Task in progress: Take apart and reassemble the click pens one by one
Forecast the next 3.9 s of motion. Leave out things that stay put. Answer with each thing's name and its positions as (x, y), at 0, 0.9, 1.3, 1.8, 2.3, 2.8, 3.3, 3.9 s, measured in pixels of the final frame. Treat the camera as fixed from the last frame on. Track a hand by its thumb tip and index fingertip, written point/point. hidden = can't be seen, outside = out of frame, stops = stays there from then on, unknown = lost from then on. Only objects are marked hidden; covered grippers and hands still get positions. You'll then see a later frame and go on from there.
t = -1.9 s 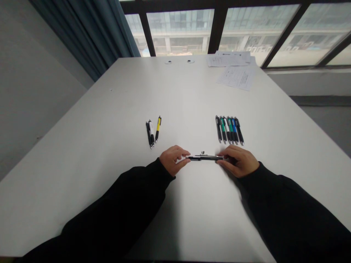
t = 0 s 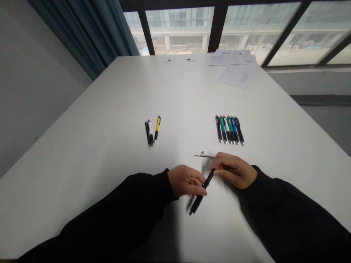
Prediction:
thin ink refill: (205, 156) (218, 151) (231, 158) (229, 156) (222, 160) hidden hidden hidden
left hand: (208, 197)/(208, 188) (208, 194)/(204, 184) (207, 197)/(205, 185) (207, 200)/(206, 188) (206, 201)/(209, 191) (208, 192)/(207, 186) (208, 194)/(207, 186) (208, 189)/(207, 185)
right hand: (216, 172)/(212, 170) (226, 164)/(222, 161) (239, 154)/(231, 153) (238, 150)/(233, 149) (227, 150)/(223, 151) (213, 171)/(206, 165) (214, 169)/(215, 168) (214, 165)/(213, 167)

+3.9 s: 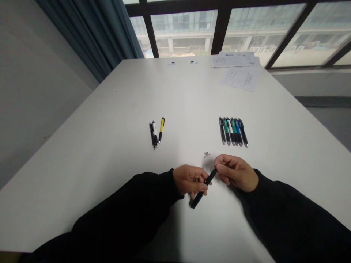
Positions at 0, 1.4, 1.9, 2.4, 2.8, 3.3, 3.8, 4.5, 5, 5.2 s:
black click pen: (204, 188) (206, 193) (204, 195) (204, 195) (204, 195) (203, 195) (201, 195) (205, 192) stops
small pen spring: (207, 156) hidden (220, 164) (220, 167) (220, 169) (220, 171) (221, 176) (217, 168) hidden hidden
left hand: (211, 189)/(210, 186) (208, 196)/(211, 189) (209, 198)/(211, 190) (210, 199)/(211, 191) (210, 199)/(212, 191) (209, 199)/(212, 192) (209, 198)/(212, 192) (210, 193)/(213, 188) stops
right hand: (217, 166)/(216, 168) (214, 163)/(213, 164) (226, 164)/(224, 162) (225, 164)/(223, 162) (226, 167)/(223, 167) (224, 170)/(222, 169) (222, 176)/(221, 176) (220, 172)/(215, 169) (214, 162)/(208, 154) (209, 161)/(202, 158)

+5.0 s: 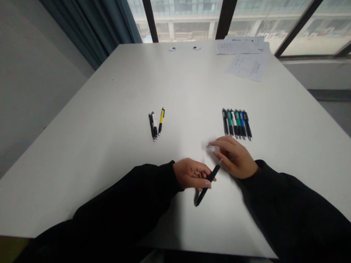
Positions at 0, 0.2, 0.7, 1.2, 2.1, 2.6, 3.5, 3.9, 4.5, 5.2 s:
black click pen: (208, 184) (207, 184) (204, 184) (205, 184) (202, 185) stops
silver pen tip cone: (208, 146) (211, 149) (221, 157) (220, 158) (220, 166) (219, 168) (220, 166) (221, 166) hidden hidden
left hand: (213, 188)/(215, 182) (212, 187)/(215, 182) (211, 185)/(213, 182) (211, 184)/(213, 182) (212, 184)/(209, 184) stops
right hand: (215, 155)/(209, 146) (210, 154)/(203, 151) (223, 159)/(220, 152) (221, 160)/(219, 154) (219, 170)/(219, 167) (219, 173)/(217, 169) (220, 164)/(222, 172) (221, 169)/(221, 170) (219, 170)/(231, 177) (216, 168)/(231, 175)

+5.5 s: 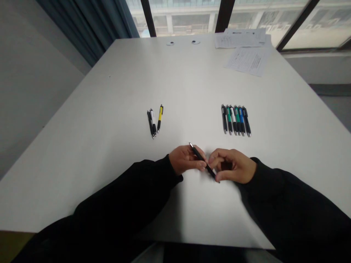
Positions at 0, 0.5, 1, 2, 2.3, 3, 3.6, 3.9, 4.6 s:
black click pen: (204, 162) (216, 153) (208, 153) (202, 120) (206, 120) (222, 120) stops
yellow click pen: (160, 118) (160, 118) (160, 118) (160, 118) (160, 118) (160, 118) (158, 119) (185, 130) (195, 139)
left hand: (208, 167)/(204, 161) (209, 171)/(208, 161) (210, 171)/(205, 159) (215, 133)/(201, 128) (218, 128)/(203, 127) (188, 140)/(182, 139) (159, 130)/(156, 130) (167, 136)/(169, 135) (172, 136)/(172, 135)
right hand: (216, 179)/(212, 165) (229, 138)/(224, 141) (215, 128)/(217, 146) (205, 141)/(208, 142) (208, 138)/(211, 140) (223, 134)/(226, 138) (209, 143)/(217, 150) (213, 142)/(215, 135) (212, 143)/(211, 141)

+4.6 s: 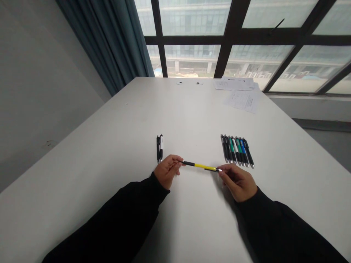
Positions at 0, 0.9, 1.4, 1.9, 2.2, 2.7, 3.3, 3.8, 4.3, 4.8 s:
yellow click pen: (201, 167) (201, 167) (200, 167) (201, 168) (201, 168) (203, 170) (209, 202) (180, 193) (180, 192) (179, 188)
left hand: (182, 163)/(181, 162) (182, 163)/(181, 164) (182, 163)/(180, 166) (182, 164)/(180, 169) (182, 163)/(181, 170) (184, 166)/(184, 174) (204, 226)/(207, 214) (206, 202)/(196, 194) (199, 186)/(187, 200) (201, 184)/(196, 203)
right hand: (220, 173)/(218, 171) (222, 172)/(219, 172) (222, 171)/(220, 174) (223, 171)/(222, 178) (223, 170)/(223, 179) (224, 169)/(228, 184) (219, 171)/(221, 186) (203, 189)/(210, 206) (202, 196)/(203, 196) (204, 189)/(205, 197)

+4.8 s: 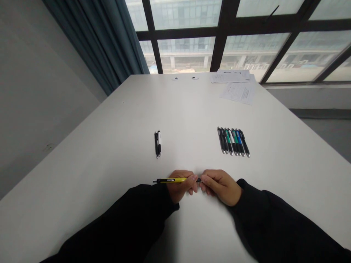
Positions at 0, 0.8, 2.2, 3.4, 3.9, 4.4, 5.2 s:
yellow click pen: (177, 180) (180, 178) (173, 176) (169, 170) (169, 169) (168, 170) (168, 166)
silver pen tip cone: hidden hidden (205, 179) (208, 169) stops
thin ink refill: hidden hidden hidden (197, 174) (196, 173) (197, 174) (210, 174)
left hand: (198, 175)/(195, 193) (200, 185)/(200, 178) (198, 182)/(189, 177) (193, 173)/(186, 172) (192, 172)/(185, 171) (192, 173)/(185, 172) (191, 170)/(186, 168)
right hand: (201, 179)/(203, 187) (203, 180)/(206, 188) (203, 182)/(205, 180) (212, 178)/(213, 180) (213, 173)/(215, 175) (212, 172)/(215, 173) (220, 176)/(225, 180)

